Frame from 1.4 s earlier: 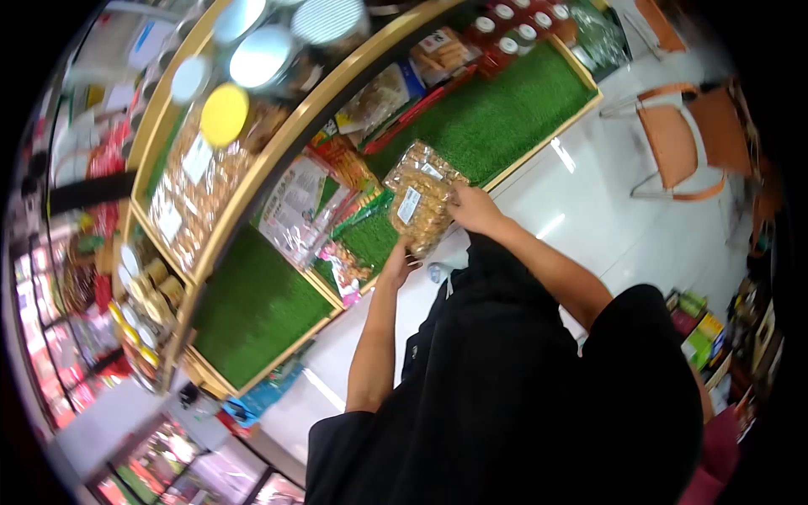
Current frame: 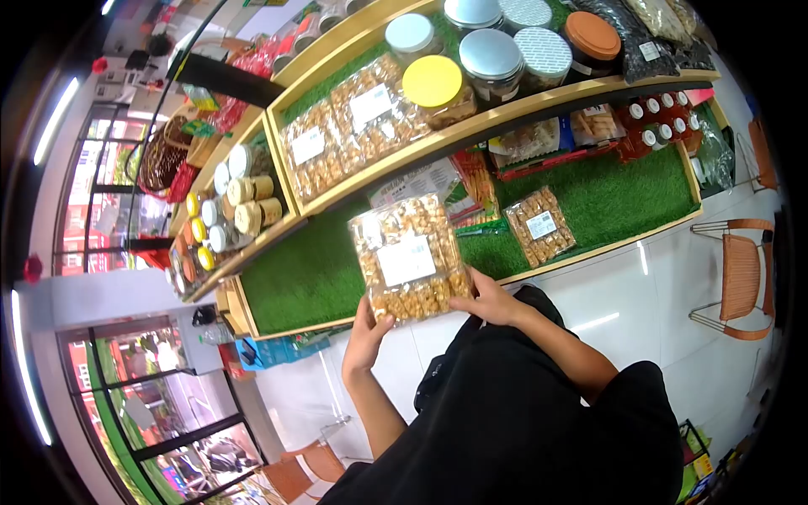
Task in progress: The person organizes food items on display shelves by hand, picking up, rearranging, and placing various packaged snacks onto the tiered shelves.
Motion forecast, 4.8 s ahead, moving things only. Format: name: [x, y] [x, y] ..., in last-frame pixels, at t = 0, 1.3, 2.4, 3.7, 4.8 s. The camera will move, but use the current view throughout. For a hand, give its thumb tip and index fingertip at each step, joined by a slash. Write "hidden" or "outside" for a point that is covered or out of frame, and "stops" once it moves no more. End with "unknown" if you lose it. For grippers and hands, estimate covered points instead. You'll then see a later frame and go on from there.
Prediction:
clear pack of golden snacks with white label: [408, 259] [304, 148] [308, 148] [300, 149] [300, 149]
clear pack of golden snacks with white label: [540, 226] [540, 226] [540, 226] [528, 232] [414, 232]
left hand: [392, 315]/[376, 290] [286, 198]/[287, 186] [313, 195]/[287, 189] [518, 265]/[507, 260] [359, 294]/[342, 281]
right hand: [450, 300]/[449, 272] [327, 158]/[350, 135] [551, 273]/[552, 275] [552, 241]/[556, 243] [476, 247]/[477, 237]

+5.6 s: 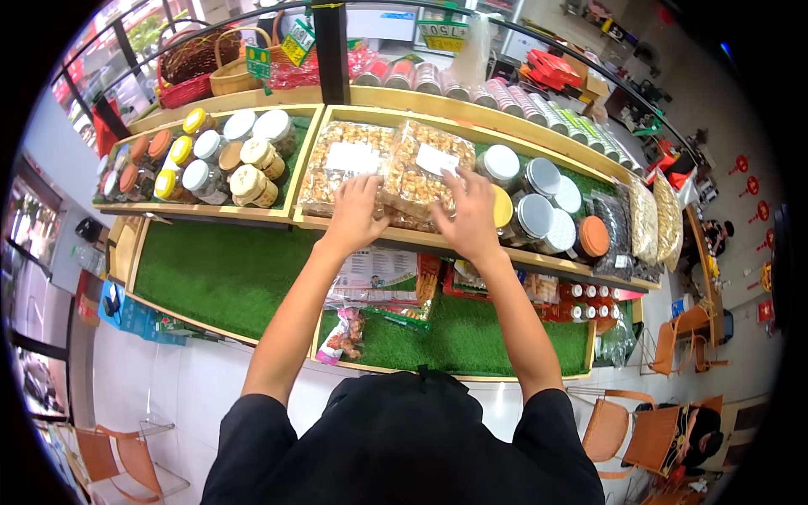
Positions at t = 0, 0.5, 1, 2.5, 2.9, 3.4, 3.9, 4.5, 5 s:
clear pack of golden snacks with white label: [347, 167] [347, 167] [347, 167] [344, 167] [339, 175] [317, 293] [407, 310] [441, 352] [459, 335]
clear pack of golden snacks with white label: [427, 170] [428, 172] [443, 160] [424, 169] [424, 176] stops
left hand: [383, 212]/[378, 184] [374, 211]/[378, 184] [474, 185]/[472, 145] [323, 167]/[300, 156] [313, 180]/[295, 172] [310, 301]/[314, 286] [397, 311]/[391, 295] [440, 345]/[423, 345] [423, 353]/[420, 358]
right hand: [439, 204]/[450, 169] [423, 215]/[407, 192] [426, 219]/[414, 197] [407, 175]/[405, 161] [353, 141]/[367, 123] [333, 266]/[335, 247] [436, 302]/[443, 285] [459, 358]/[466, 346] [454, 348]/[451, 343]

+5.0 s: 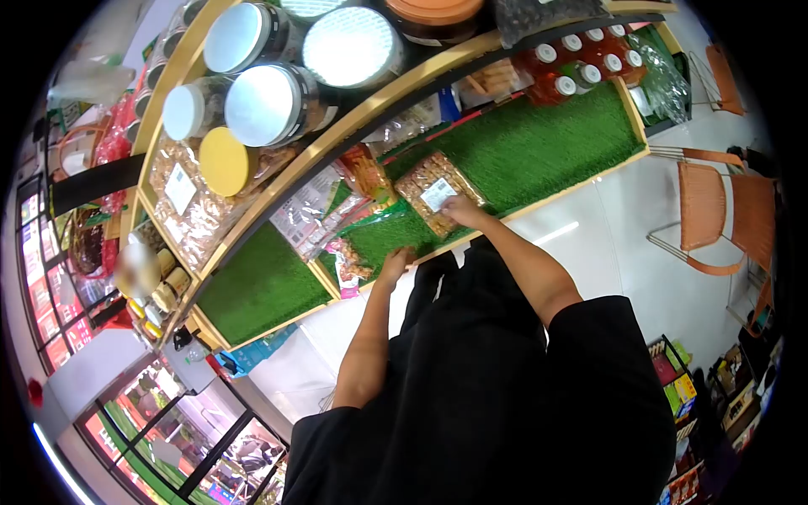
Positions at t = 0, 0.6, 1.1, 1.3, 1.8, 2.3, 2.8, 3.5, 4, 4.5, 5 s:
clear pack of golden snacks with white label: [184, 193] [184, 193] [188, 189] [185, 213] [309, 257] [401, 251] [494, 183] [483, 177] stops
left hand: [406, 247]/[413, 247] [196, 277]/[196, 267] [198, 241]/[218, 231] [204, 255]/[213, 238] [309, 307]/[309, 281] [392, 279]/[397, 281] [481, 226]/[475, 216] [376, 252]/[379, 252] [422, 228]/[427, 232] [382, 239]/[388, 238] [218, 285]/[214, 275]
right hand: [443, 212]/[438, 206] [476, 185]/[482, 178] [455, 212]/[466, 204] [445, 211]/[441, 206] [335, 237]/[339, 229] [423, 245]/[435, 238] [515, 182]/[523, 172] [507, 179]/[515, 170] [519, 191]/[522, 186] [488, 182]/[489, 172] [259, 272]/[251, 259]

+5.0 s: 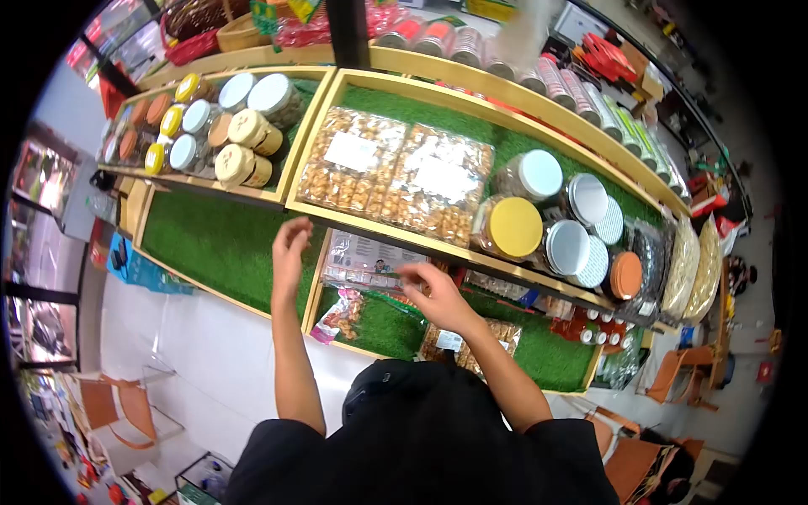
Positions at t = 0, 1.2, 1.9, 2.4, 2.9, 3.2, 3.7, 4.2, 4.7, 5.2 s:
clear pack of golden snacks with white label: [351, 162] [365, 307] [451, 334] [442, 342] [441, 342] [444, 342] stops
left hand: [304, 232]/[306, 220] [310, 275]/[305, 268] [426, 360]/[418, 358] [413, 354]/[403, 354] [410, 351]/[419, 351] [414, 349]/[419, 354] [393, 354]/[398, 352] [244, 422]/[275, 397] outside unknown
right hand: [409, 290]/[404, 271] [378, 334]/[403, 283] [473, 334]/[482, 320] [466, 363]/[463, 362] [483, 350]/[467, 354] [476, 353]/[467, 356] [475, 351]/[473, 355] [455, 368]/[469, 363] [458, 358]/[469, 356] [471, 392]/[471, 390]

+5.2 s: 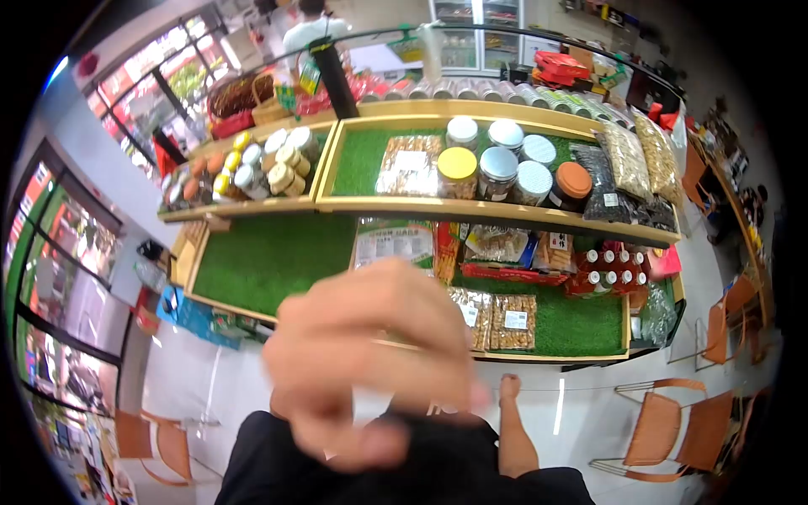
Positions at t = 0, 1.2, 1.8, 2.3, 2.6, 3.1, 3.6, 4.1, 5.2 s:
green artificial grass mat: [372, 145] [372, 145] [372, 145] [398, 133] [388, 131] [381, 132] stops
left hand: [420, 442]/[461, 384] [385, 135]/[387, 129] [393, 132]/[394, 126] [390, 133]/[391, 128] [388, 128]/[390, 122] [389, 127]/[387, 126] [388, 134]/[388, 130] stops
right hand: [504, 373]/[504, 373] [418, 125]/[426, 126] [429, 132]/[437, 129] [430, 131]/[437, 131] [431, 128]/[437, 130] [425, 127]/[436, 129] [417, 129]/[422, 129] [413, 130]/[418, 130] [403, 129]/[405, 132]

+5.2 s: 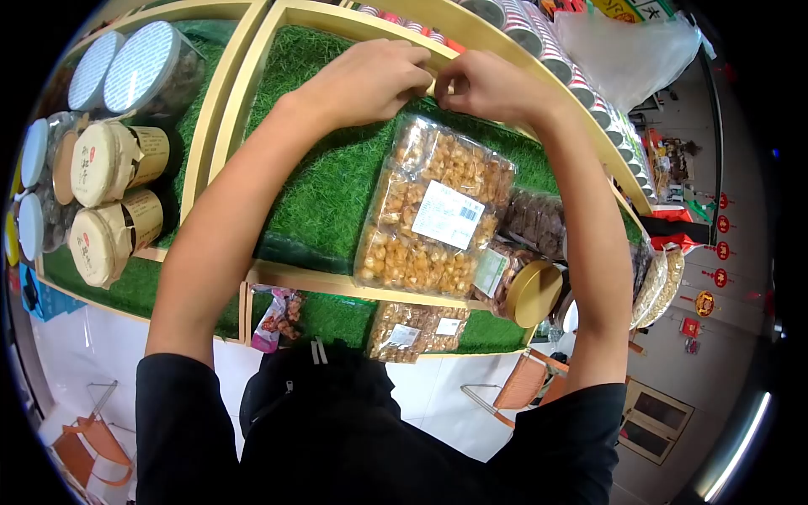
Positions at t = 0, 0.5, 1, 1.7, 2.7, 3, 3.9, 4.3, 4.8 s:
green artificial grass mat: [414, 109] [396, 120] [401, 114] [404, 109] [406, 112] [407, 111] [403, 119] [397, 126] [395, 127]
left hand: [409, 91]/[412, 87] [414, 94]/[417, 86] [421, 87]/[426, 79] [426, 83]/[428, 76] [423, 90]/[426, 83] [423, 92]/[428, 86] [441, 93]/[430, 87] stops
right hand: [450, 96]/[445, 95] [447, 102]/[447, 95] [451, 94]/[458, 93] [458, 92]/[461, 97] [456, 92]/[455, 97] [459, 100]/[459, 100] stops

